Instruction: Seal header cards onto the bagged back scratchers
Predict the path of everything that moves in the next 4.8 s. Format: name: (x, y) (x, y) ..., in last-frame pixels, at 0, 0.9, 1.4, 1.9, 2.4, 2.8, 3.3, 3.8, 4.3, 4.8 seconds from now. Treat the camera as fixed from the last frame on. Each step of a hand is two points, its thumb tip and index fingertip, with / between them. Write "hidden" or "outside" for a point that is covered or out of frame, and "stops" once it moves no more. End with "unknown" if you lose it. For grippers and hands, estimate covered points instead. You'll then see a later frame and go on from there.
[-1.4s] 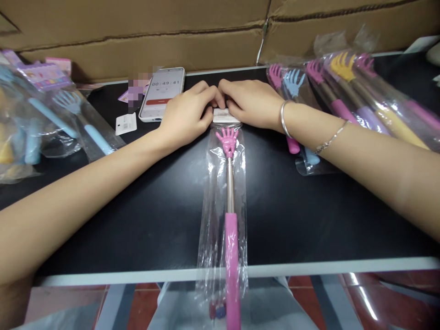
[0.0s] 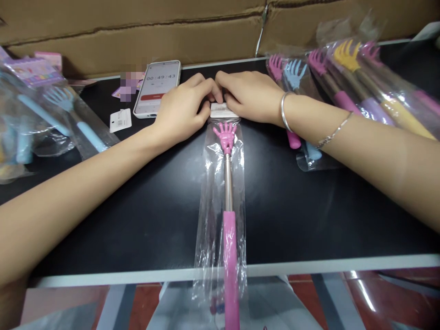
left hand: (213, 102)/(222, 102) (204, 104)/(218, 99) stops

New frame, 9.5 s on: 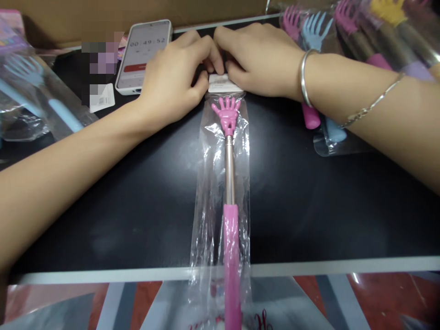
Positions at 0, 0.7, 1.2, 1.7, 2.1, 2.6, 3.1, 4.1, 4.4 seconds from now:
right hand: (222, 61)/(213, 52) (223, 61)/(213, 52) (225, 61)/(212, 57) (226, 63)/(216, 60) (226, 63)/(217, 61) (226, 63)/(216, 60) (225, 62)/(212, 57) (225, 63)/(215, 57) (226, 62)/(216, 56)

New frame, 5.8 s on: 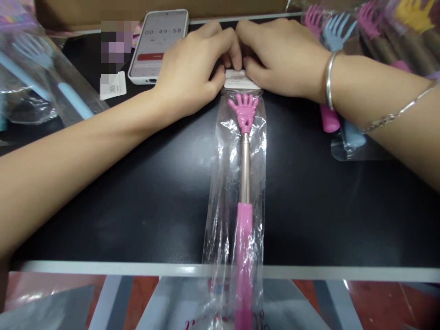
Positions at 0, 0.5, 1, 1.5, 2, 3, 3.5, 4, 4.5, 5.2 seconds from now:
right hand: (242, 59)/(233, 47) (242, 58)/(232, 47) (242, 56)/(232, 44) (244, 57)/(232, 44) (242, 59)/(232, 45) (244, 57)/(227, 51) (242, 55)/(226, 46) (244, 60)/(234, 48) (246, 61)/(236, 57) (246, 63)/(236, 66)

